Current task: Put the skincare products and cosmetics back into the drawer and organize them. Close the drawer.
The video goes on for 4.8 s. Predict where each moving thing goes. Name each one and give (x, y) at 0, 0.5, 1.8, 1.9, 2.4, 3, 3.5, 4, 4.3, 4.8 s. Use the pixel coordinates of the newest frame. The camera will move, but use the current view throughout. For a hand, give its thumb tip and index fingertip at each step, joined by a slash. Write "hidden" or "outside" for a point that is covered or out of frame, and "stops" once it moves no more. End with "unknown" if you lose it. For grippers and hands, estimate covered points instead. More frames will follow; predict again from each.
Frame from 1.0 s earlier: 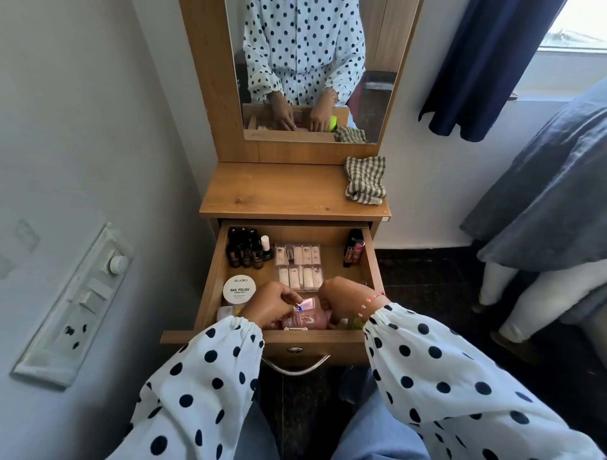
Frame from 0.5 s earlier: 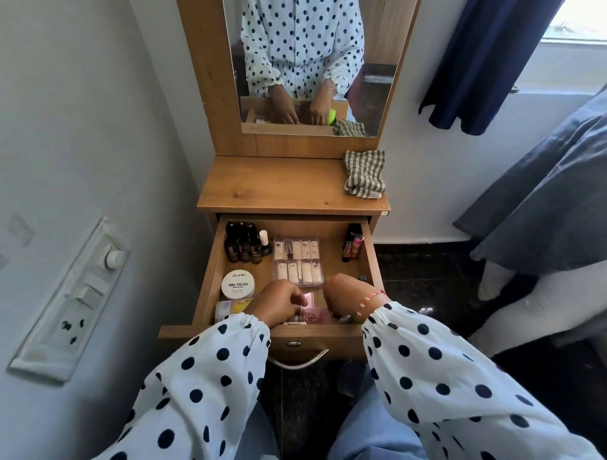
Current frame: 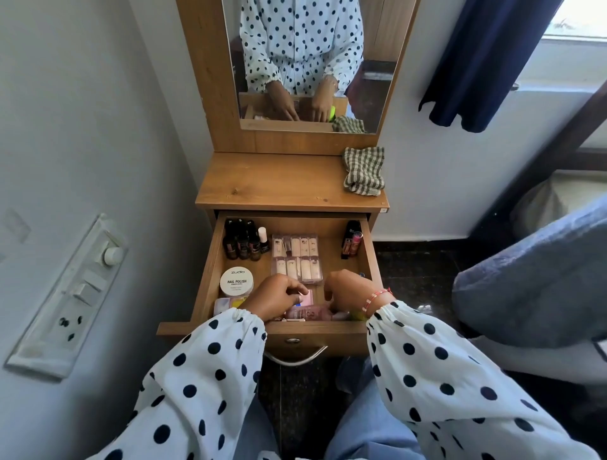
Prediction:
wooden drawer with metal handle: (294, 333) (294, 333) (293, 300) (293, 295) (294, 292) (294, 293) (295, 266) (294, 238) (293, 229) (293, 223)
pink Nivea tube: (301, 300) (291, 271) (291, 271) (291, 271) (291, 271) (291, 271) (291, 271) hidden hidden hidden
left hand: (300, 296)/(308, 290) (286, 274)/(293, 270) (276, 277)/(275, 281) (278, 273)/(275, 277) (261, 258)/(267, 263) (243, 290)/(250, 295) (250, 258)/(257, 272) (257, 229)/(265, 243) (260, 237)/(265, 236) (270, 227)/(275, 228)
right hand: (325, 304)/(328, 297) (317, 287)/(317, 281) (311, 298)/(308, 284) (311, 292)/(308, 279) (328, 267)/(327, 265) (347, 282)/(346, 286) (341, 256)/(339, 260) (335, 227)/(336, 242) (324, 231)/(330, 232) (319, 225)/(330, 224)

